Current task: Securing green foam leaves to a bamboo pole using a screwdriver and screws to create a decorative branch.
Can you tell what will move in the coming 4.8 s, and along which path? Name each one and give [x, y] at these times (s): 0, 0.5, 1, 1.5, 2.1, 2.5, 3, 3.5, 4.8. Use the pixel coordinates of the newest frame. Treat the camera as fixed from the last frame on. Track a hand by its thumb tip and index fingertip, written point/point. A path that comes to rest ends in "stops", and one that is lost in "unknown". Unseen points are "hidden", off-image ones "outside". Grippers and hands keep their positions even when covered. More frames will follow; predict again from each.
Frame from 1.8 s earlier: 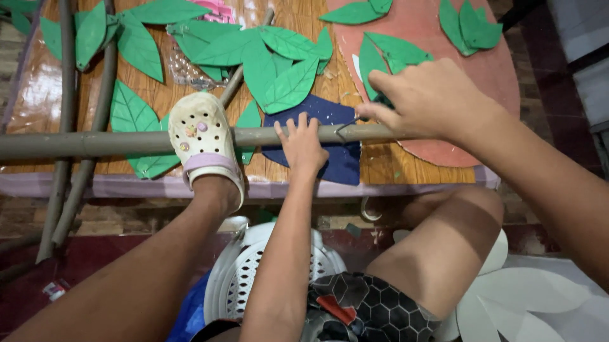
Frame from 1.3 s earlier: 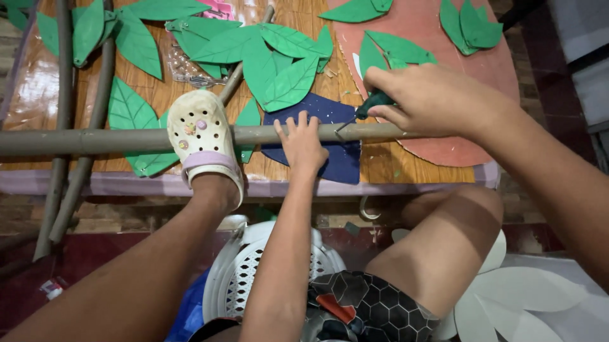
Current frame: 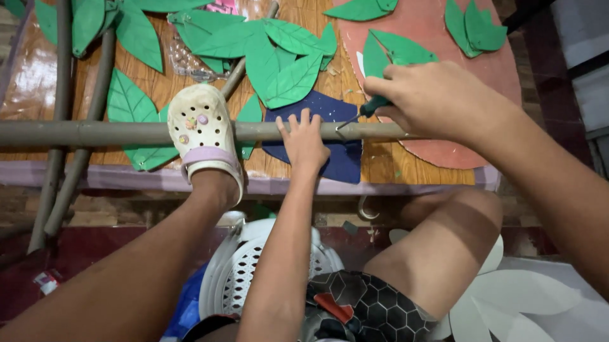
green-handled screwdriver: [369, 108] [374, 111] [376, 109] [369, 121] [363, 125] [380, 122] [364, 116] [369, 110] [364, 133]
right hand: [382, 114]/[378, 94] [386, 123]/[381, 95] [380, 97]/[403, 94] [380, 128]/[386, 112] [387, 127]/[372, 115] [398, 132]/[389, 104] [380, 109]/[378, 113] [386, 111]/[374, 95] [384, 135]/[384, 134]

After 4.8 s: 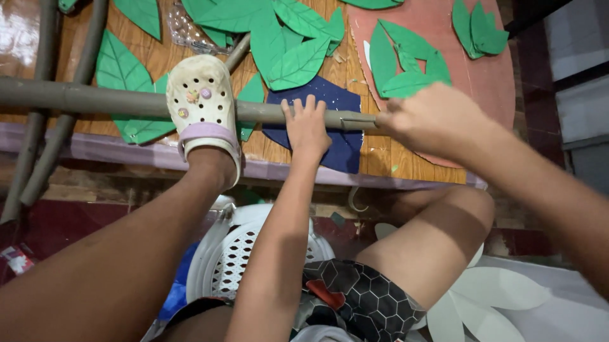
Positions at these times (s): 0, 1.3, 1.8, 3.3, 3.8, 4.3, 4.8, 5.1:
green-handled screwdriver: [375, 122] [376, 107] [382, 109] [350, 119] [386, 191] [373, 181] stops
right hand: [395, 125]/[394, 125] [394, 118]/[389, 99] [392, 125]/[394, 92] [342, 130]/[348, 131] [388, 205]/[393, 195] [375, 196]/[378, 190] stops

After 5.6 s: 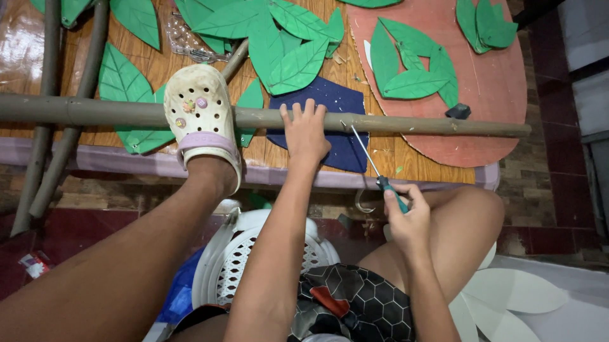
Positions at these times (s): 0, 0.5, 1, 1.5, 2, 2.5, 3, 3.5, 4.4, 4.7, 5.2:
green-handled screwdriver: [382, 181] [378, 182] [381, 178] [398, 142] [378, 90] [379, 82] [374, 78] [385, 88] [376, 91] [379, 88] [369, 74]
right hand: [389, 190]/[389, 190] [386, 193]/[385, 190] [387, 188]/[389, 184] [405, 153]/[406, 143] [388, 87]/[383, 85] [378, 91]/[385, 51] [400, 72]/[380, 61] [406, 86]/[402, 70] [382, 90]/[407, 80] [389, 85]/[407, 78] [360, 80]/[376, 57]

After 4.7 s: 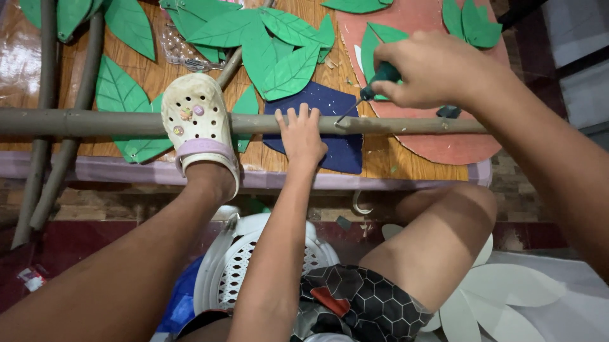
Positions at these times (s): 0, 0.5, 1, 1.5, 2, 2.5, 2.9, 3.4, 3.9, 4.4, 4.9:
green-handled screwdriver: [369, 91] [359, 77] [357, 94] [364, 92] [368, 89] [362, 90] [365, 84] [365, 79] [362, 99] [355, 105] [355, 102]
right hand: [378, 87]/[395, 81] [350, 84]/[365, 62] [359, 83]/[383, 78] [370, 98]/[380, 82] [375, 96]/[382, 70] [371, 93]/[365, 75] [375, 82]/[372, 67] [381, 69]/[370, 59] [366, 102]/[380, 87] [366, 108]/[365, 98] [354, 109]/[376, 96]

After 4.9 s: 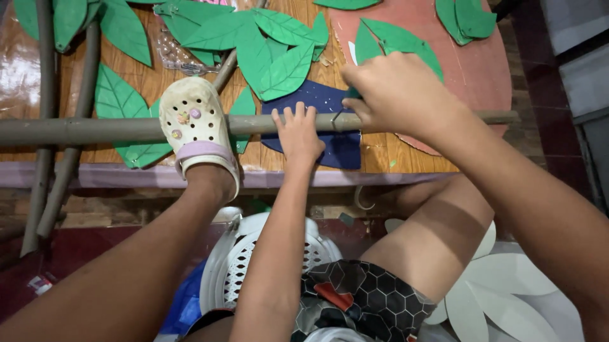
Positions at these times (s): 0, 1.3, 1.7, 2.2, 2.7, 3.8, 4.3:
green-handled screwdriver: [350, 98] [352, 96] [362, 94] [361, 106] [360, 103] [360, 98] [377, 90]
right hand: [349, 105]/[370, 91] [369, 102]/[365, 84] [356, 88]/[391, 67] [369, 114]/[379, 101] [362, 102]/[395, 89] [378, 105]/[364, 82] [397, 91]/[401, 82]

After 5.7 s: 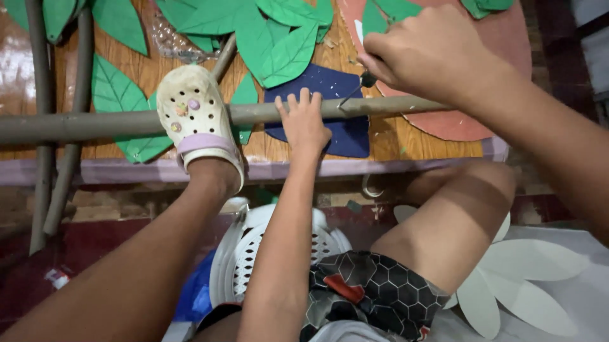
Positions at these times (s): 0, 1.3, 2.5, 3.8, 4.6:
green-handled screwdriver: [368, 79] [366, 73] [371, 62] [379, 70] [363, 67]
right hand: [366, 48]/[403, 62] [405, 58]/[380, 58] [359, 72]/[391, 39] [379, 56]/[411, 49] [346, 76]/[390, 59]

